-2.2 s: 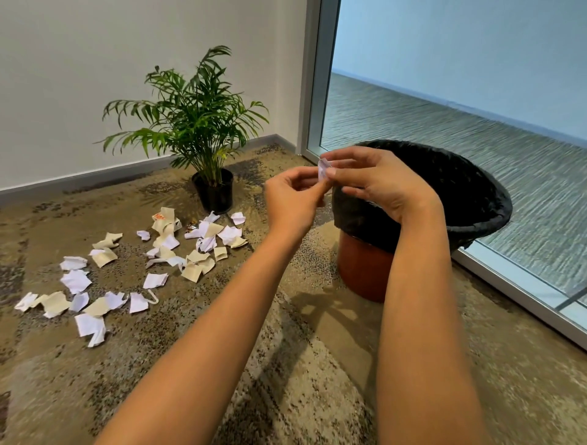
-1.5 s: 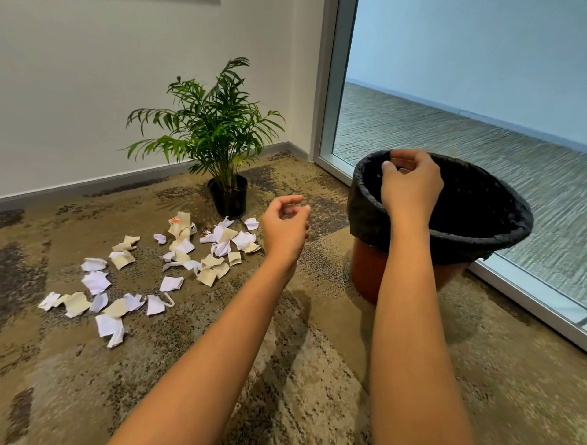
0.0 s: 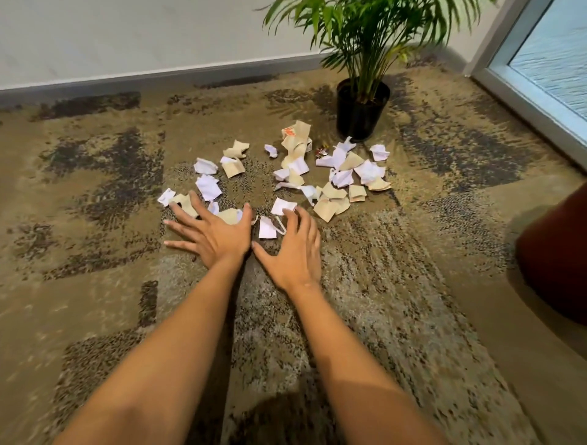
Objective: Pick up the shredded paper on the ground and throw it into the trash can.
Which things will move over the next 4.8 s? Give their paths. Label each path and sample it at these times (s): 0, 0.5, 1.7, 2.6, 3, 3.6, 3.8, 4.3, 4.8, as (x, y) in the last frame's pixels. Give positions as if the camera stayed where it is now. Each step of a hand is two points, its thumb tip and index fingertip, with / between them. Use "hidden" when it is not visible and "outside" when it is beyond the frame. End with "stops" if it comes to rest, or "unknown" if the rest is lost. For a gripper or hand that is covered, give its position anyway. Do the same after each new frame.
bunch of white and beige paper scraps: (207, 207) (209, 193) (199, 190) (192, 187) (196, 185) (177, 233) (187, 256) (204, 266) (364, 178)
bunch of white paper scraps: (274, 220) (267, 220) (260, 228) (257, 229) (263, 255) (273, 302) (269, 299) (277, 280) (447, 168)
left hand: (247, 206)/(193, 194) (234, 193)/(217, 185) (216, 186)/(209, 185) (205, 191)/(190, 184) (197, 204)/(193, 202) (179, 220)/(179, 221) (200, 247)/(188, 245) (207, 249)/(202, 258) (382, 162)/(387, 165)
right hand: (254, 239)/(289, 211) (256, 219)/(271, 205) (251, 218)/(262, 234) (252, 225)/(259, 217) (270, 257)/(263, 244) (265, 313)/(259, 281) (271, 306)/(267, 288) (284, 288)/(287, 272) (487, 153)/(455, 158)

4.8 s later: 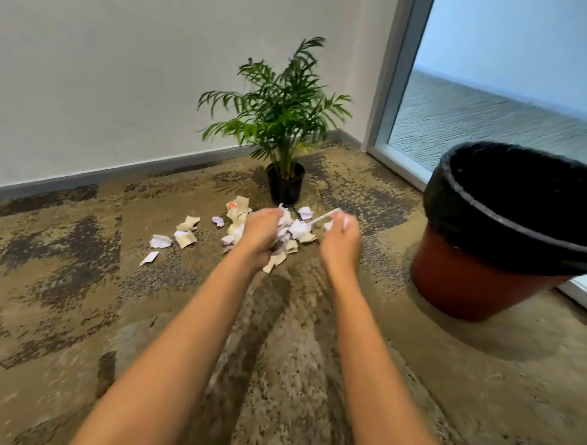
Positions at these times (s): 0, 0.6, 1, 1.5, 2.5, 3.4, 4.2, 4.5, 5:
small orange and cream carton: (233, 206) (233, 206) (233, 206) (233, 206) (233, 206) (233, 206) (265, 212) (267, 228) (274, 246)
bunch of white and beige paper scraps: (280, 233) (495, 190) hidden hidden hidden hidden hidden hidden hidden
bunch of white paper scraps: (332, 220) (518, 193) hidden hidden hidden hidden hidden hidden hidden
bunch of mostly beige paper scraps: (238, 218) (238, 218) (238, 218) (238, 218) (238, 218) (243, 215) (274, 226) (275, 247) (290, 260)
left hand: (291, 221)/(292, 223) (508, 144)/(505, 161) (385, 194)/(395, 188) (254, 251)/(245, 241) (257, 254)/(233, 239) (256, 253)/(231, 236) (256, 254)/(234, 235) (257, 261)/(251, 239) (271, 251)/(262, 250)
right hand: (347, 209)/(333, 214) (523, 161)/(515, 167) (479, 132)/(468, 137) (314, 200)/(308, 200) (276, 210)/(294, 207) (246, 216)/(255, 203) (265, 226)/(270, 211) (267, 246)/(269, 226) (293, 259)/(289, 247)

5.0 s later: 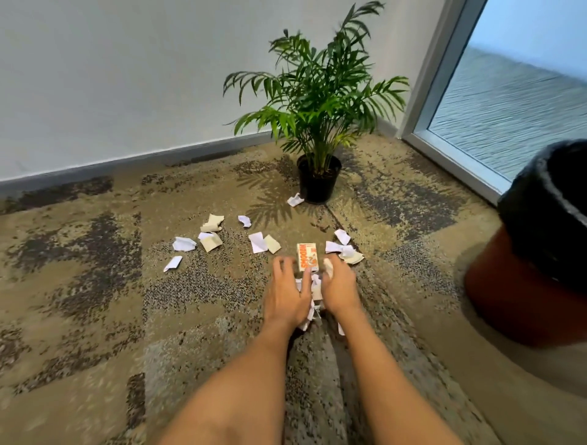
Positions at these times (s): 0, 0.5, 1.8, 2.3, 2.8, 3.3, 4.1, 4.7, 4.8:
small orange and cream carton: (307, 256) (307, 256) (481, 132) outside hidden hidden hidden hidden hidden
bunch of mostly beige paper scraps: (327, 273) (436, 208) hidden hidden hidden hidden hidden hidden hidden
bunch of white and beige paper scraps: (342, 250) (342, 250) (342, 250) (342, 250) (342, 250) (348, 255) (309, 240) (275, 225) (275, 224)
left hand: (310, 266)/(297, 262) (331, 260)/(288, 249) (492, 155)/(472, 132) (425, 269)/(367, 234) (378, 293)/(356, 256) (336, 280)/(337, 258) (306, 248)/(308, 248) (277, 232)/(278, 239) (275, 232)/(277, 239)
right hand: (331, 272)/(326, 258) (430, 185)/(435, 173) (517, 123)/(553, 100) outside outside (409, 204)/(413, 193) (321, 242)/(334, 221) (314, 279)/(308, 280) (298, 295)/(301, 287)

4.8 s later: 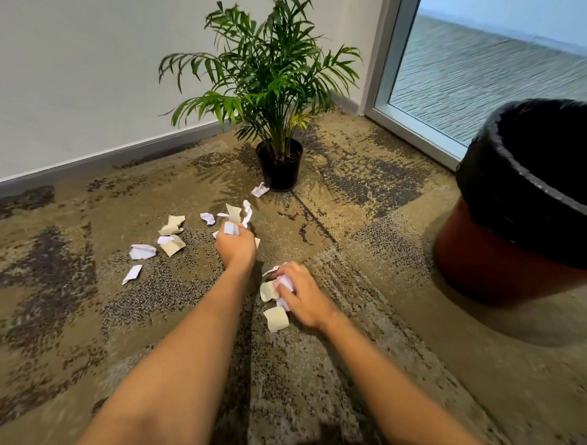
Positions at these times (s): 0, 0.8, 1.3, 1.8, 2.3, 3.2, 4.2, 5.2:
bunch of white and beige paper scraps: (237, 218) (314, 166) outside hidden hidden hidden hidden hidden
bunch of white and beige paper scraps: (278, 290) (364, 228) outside hidden hidden hidden hidden hidden
bunch of white and beige paper scraps: (160, 245) (160, 245) (160, 245) (160, 245) (160, 245) (170, 226) (166, 223) (574, 84)
small bunch of mostly white paper scraps: (223, 237) (223, 237) (223, 237) (223, 237) (223, 237) (211, 222) (270, 222) outside
left hand: (239, 227)/(241, 235) (305, 170)/(298, 171) outside/(579, 109) (548, 109)/(537, 91) (252, 206)/(238, 198) (191, 224)/(168, 212) (165, 224)/(168, 219) outside
right hand: (268, 289)/(271, 281) (370, 209)/(366, 208) outside outside (316, 161)/(317, 151) (202, 220)/(208, 209) (271, 225)/(272, 221) outside

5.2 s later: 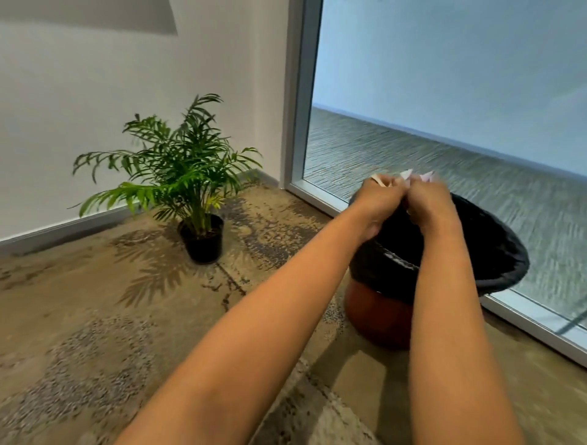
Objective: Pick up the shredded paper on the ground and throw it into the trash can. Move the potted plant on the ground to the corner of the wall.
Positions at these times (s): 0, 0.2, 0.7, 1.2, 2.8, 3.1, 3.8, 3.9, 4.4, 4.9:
potted palm plant: (190, 186) (190, 186) (190, 186) (190, 186) (203, 207) (213, 157) outside (243, 1) (255, 83) (250, 118)
bunch of white and beige paper scraps: (383, 181) (398, 225) hidden hidden hidden hidden hidden hidden hidden hidden
small bunch of mostly white paper scraps: (419, 178) (421, 225) hidden hidden hidden hidden hidden hidden hidden hidden
left hand: (411, 188)/(406, 189) (418, 216)/(401, 199) (412, 242)/(373, 197) (216, 238)/(228, 230) (202, 253)/(206, 249) unknown
right hand: (406, 181)/(405, 191) (407, 219)/(408, 221) (410, 195)/(415, 202) (253, 199)/(249, 198) unknown

